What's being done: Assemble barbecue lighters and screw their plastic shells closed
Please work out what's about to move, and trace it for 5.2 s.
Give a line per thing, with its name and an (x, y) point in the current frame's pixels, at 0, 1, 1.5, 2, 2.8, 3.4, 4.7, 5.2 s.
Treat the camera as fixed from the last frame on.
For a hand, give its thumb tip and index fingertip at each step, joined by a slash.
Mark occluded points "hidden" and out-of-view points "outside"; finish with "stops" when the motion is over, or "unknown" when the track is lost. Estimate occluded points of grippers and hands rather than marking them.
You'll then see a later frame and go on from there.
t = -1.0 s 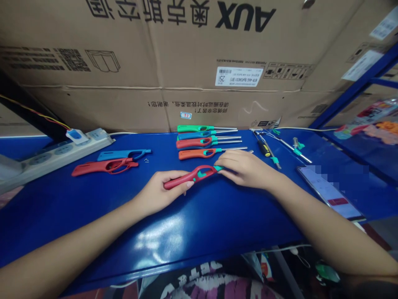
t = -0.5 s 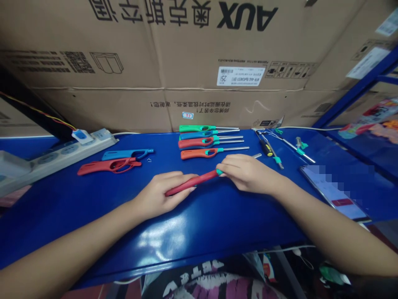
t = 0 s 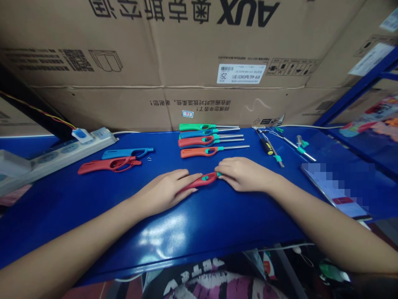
red barbecue lighter with green trigger and metal nozzle: (204, 179) (220, 180) stops
black and yellow screwdriver: (266, 144) hidden hidden hidden (153, 168) (171, 154) (214, 155) (214, 153)
left hand: (195, 191)/(202, 176) (193, 184)/(198, 172) (194, 187)/(199, 172) (194, 188)/(198, 171) (193, 194)/(201, 181) (195, 195)/(203, 182) (185, 170)/(188, 169) (194, 182)/(192, 181)
right hand: (220, 176)/(219, 176) (246, 145)/(254, 148) (260, 146)/(270, 139) (265, 134)/(268, 136) (172, 159)/(174, 165) (191, 147)/(191, 151) (222, 145)/(222, 151) (220, 140)/(222, 141)

